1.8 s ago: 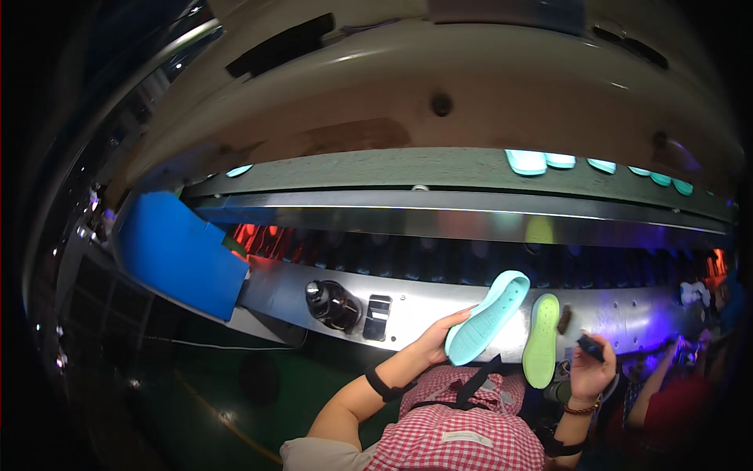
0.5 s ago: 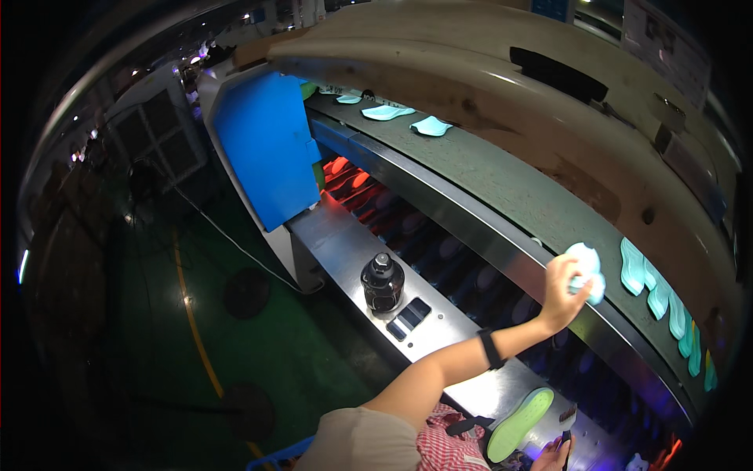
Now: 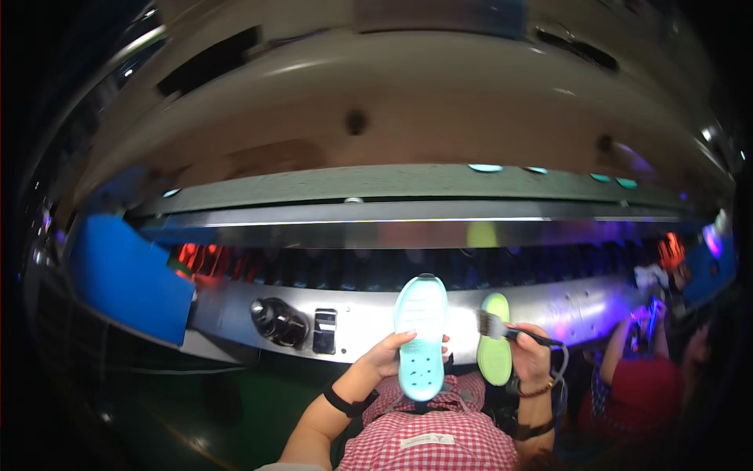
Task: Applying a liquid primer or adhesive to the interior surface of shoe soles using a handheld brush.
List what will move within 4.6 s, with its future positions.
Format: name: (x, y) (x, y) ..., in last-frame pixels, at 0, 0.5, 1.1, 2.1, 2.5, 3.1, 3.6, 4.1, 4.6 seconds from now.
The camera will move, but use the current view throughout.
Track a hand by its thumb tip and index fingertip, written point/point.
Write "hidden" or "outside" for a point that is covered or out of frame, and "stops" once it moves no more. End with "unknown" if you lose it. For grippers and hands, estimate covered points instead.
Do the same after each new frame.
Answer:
black-handled glue brush: (515, 334) (494, 327) (503, 350) (508, 371) (527, 355) (515, 345) (509, 348) (514, 370) (523, 378)
light turquoise shoe sole: (421, 337) (458, 345) (454, 334) (447, 302) (449, 298) (457, 291) (486, 279) (510, 330) (496, 347)
left hand: (408, 329)/(445, 326) (425, 316)/(473, 323) (424, 304)/(468, 312) (399, 282)/(459, 275) (396, 278)/(459, 270) (402, 272)/(464, 266) (448, 292)/(484, 289) (481, 318)/(492, 324) (477, 328)/(486, 337)
right hand: (521, 338)/(518, 325) (492, 329)/(490, 319) (490, 359)/(486, 348) (496, 377)/(496, 364) (506, 372)/(505, 358) (503, 359)/(502, 345) (505, 355)/(501, 341) (508, 375)/(504, 363) (519, 387)/(515, 376)

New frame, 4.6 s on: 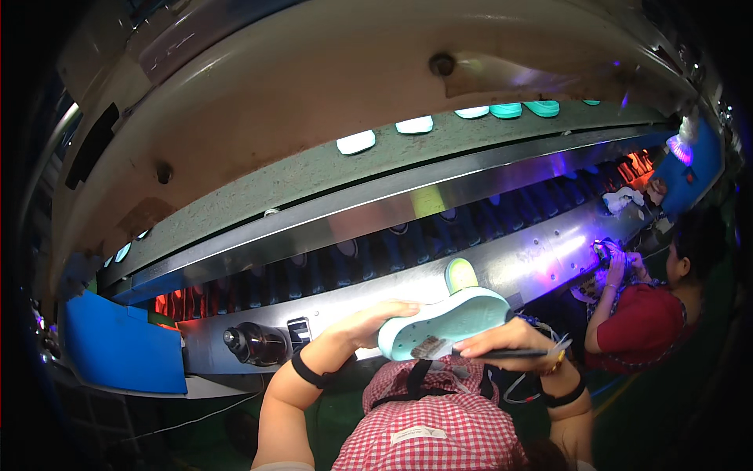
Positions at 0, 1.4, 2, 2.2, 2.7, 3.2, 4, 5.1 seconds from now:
black-handled glue brush: (480, 352) (490, 346) (467, 330) (452, 332) (445, 337) (450, 363) (481, 346) (466, 335)
light turquoise shoe sole: (445, 324) (407, 303) (385, 278) (396, 267) (394, 258) (406, 262) (428, 316) (387, 306)
left hand: (416, 311)/(435, 315) (346, 280)/(412, 260) (341, 274)/(394, 248) (357, 293)/(395, 262) (349, 286)/(381, 253) (364, 280)/(397, 260) (411, 304)/(427, 299) (371, 306)/(388, 292)
right hand: (480, 363)/(470, 353) (459, 361)/(456, 346) (465, 339)/(456, 326) (447, 341)/(439, 328) (434, 350)/(429, 334) (443, 370)/(433, 358) (479, 355)/(459, 344) (477, 333)/(462, 324)

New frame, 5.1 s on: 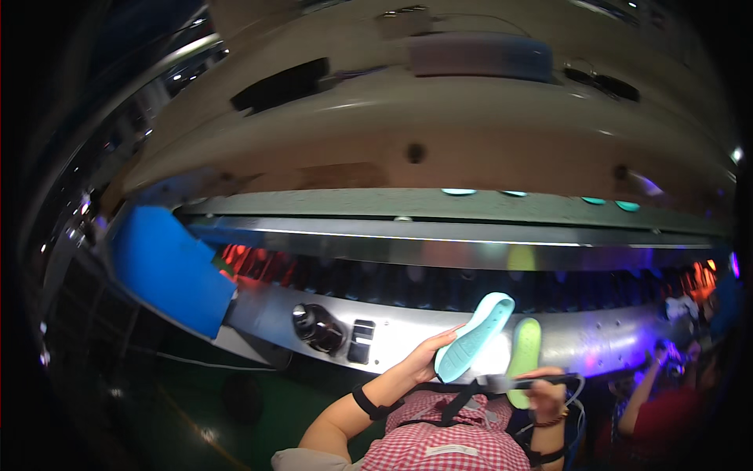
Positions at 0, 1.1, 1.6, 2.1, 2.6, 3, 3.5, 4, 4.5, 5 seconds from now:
black-handled glue brush: (527, 383) hidden hidden (544, 353) (526, 341) (498, 358) (515, 371) (518, 384) (522, 379) (529, 377)
light turquoise shoe sole: (474, 337) (262, 191) stops
light turquoise shoe sole: (459, 191) (447, 187) (428, 259) (490, 353) (488, 361) (472, 343) (479, 353) (464, 315) (466, 311) (508, 322)
left hand: (457, 333)/(472, 326) (456, 193)/(454, 184) (414, 285)/(427, 269) (461, 343)/(495, 345) (458, 328)/(503, 335) (446, 323)/(484, 324) (449, 318)/(493, 318) (419, 296)/(481, 292) (416, 286)/(479, 278) (477, 325)/(497, 319)
right hand: (536, 383)/(527, 372) (521, 319)/(510, 312) (507, 309)/(498, 303) (548, 345)/(546, 336) (523, 342)/(520, 333) (493, 360)/(493, 348) (506, 370)/(503, 359) (509, 385)/(507, 372) (515, 385)/(514, 370) (512, 389)/(508, 375)

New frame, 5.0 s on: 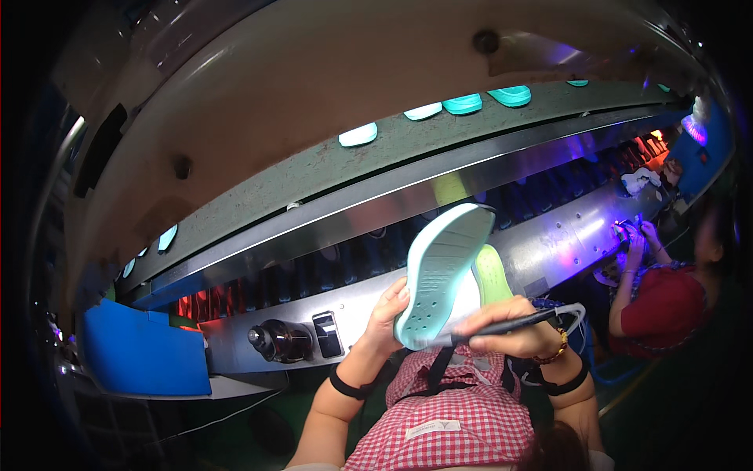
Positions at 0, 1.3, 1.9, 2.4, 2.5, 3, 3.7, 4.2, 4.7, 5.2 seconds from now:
black-handled glue brush: (485, 331) (477, 319) (462, 354) (472, 335) (473, 347) (464, 326) (469, 340) (483, 348) (490, 285) (516, 304)
light turquoise shoe sole: (441, 274) (416, 310) (404, 305) (387, 285) (388, 282) (395, 267) (422, 273) (445, 318) (438, 300) (329, 289)
left hand: (403, 294)/(429, 275) (365, 282)/(427, 267) (347, 290)/(409, 272) (332, 283)/(390, 251) unknown
right hand: (469, 349)/(458, 337) (471, 331)/(465, 316) (451, 355)/(444, 344) (468, 345)/(460, 331) (468, 356)/(457, 346) (455, 345)/(443, 331) (459, 362)/(447, 349) (492, 349)/(471, 351) (483, 290)/(475, 282) (530, 309)/(515, 295)

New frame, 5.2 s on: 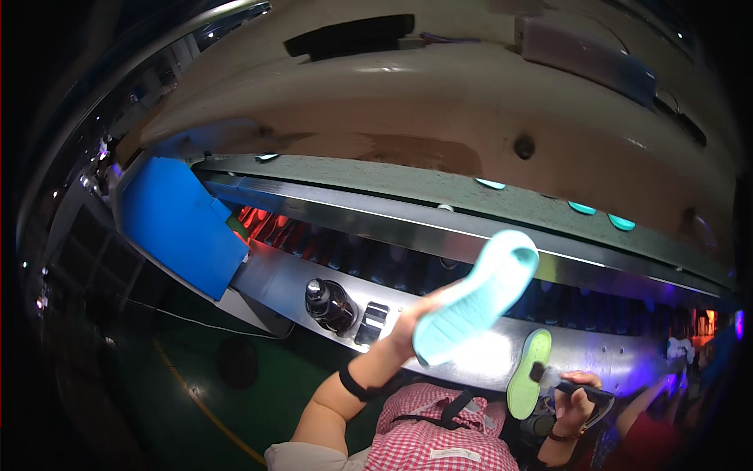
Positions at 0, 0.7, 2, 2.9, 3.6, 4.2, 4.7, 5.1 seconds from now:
black-handled glue brush: (567, 385) (565, 354) (575, 312) (536, 347) (529, 363) (522, 390) (540, 373) (534, 382)
light turquoise shoe sole: (476, 297) (277, 156) stops
light turquoise shoe sole: (491, 184) (471, 143) (493, 300) (495, 362) (493, 361) (480, 322) (493, 307) (527, 332)
left hand: (438, 290)/(473, 287) (472, 161)/(469, 148) (491, 299)/(509, 288) (467, 320)/(513, 331) (469, 319)/(510, 328) (428, 294)/(493, 292) (439, 285)/(500, 281) (492, 329)/(511, 327)
right hand: (575, 393)/(569, 378) (573, 349)/(568, 338) (562, 323)/(558, 311) (532, 349)/(531, 338) (517, 369)/(518, 356) (509, 397)/(509, 384) (532, 381)/(531, 367) (520, 392)/(520, 376)

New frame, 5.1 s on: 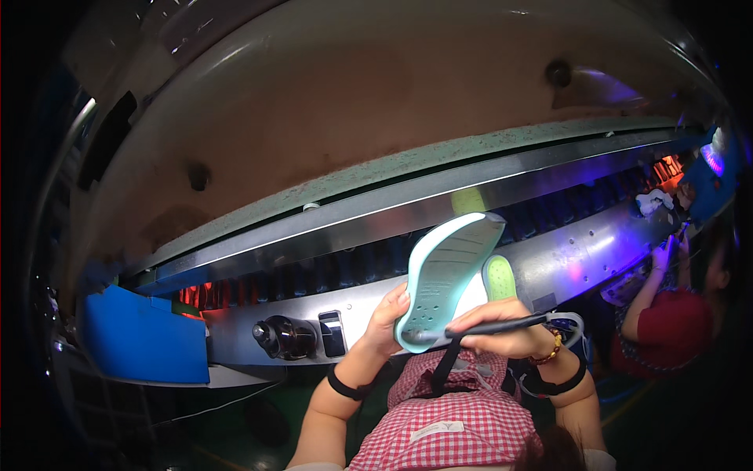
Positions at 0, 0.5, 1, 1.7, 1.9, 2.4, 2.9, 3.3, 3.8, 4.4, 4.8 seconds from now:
black-handled glue brush: (476, 330) (503, 349) (504, 354) (484, 350) (464, 370) (477, 322) (479, 334) (479, 369) (489, 361) (495, 302) (487, 316)
light turquoise shoe sole: (446, 280) (459, 321) (430, 313) (408, 311) (398, 308) (398, 276) (409, 266) (420, 267) (464, 324) (455, 307) (442, 304)
left hand: (403, 299)/(430, 282) (433, 314)/(454, 313) (369, 294)/(412, 297) (357, 294)/(420, 277) (346, 294)/(407, 270) (348, 299)/(407, 264) (364, 289)/(408, 259) (374, 284)/(418, 262) (445, 310)/(461, 309) (427, 303)/(456, 301) (421, 303)/(443, 294)
right hand: (467, 346)/(457, 331) (497, 363)/(480, 355) (496, 365)/(485, 353) (465, 361)/(457, 349) (454, 371)/(446, 359) (472, 339)/(462, 327) (462, 354)/(452, 341) (469, 378)/(459, 368) (497, 362)/(473, 361) (492, 310)/(482, 303) (477, 309)/(474, 293)

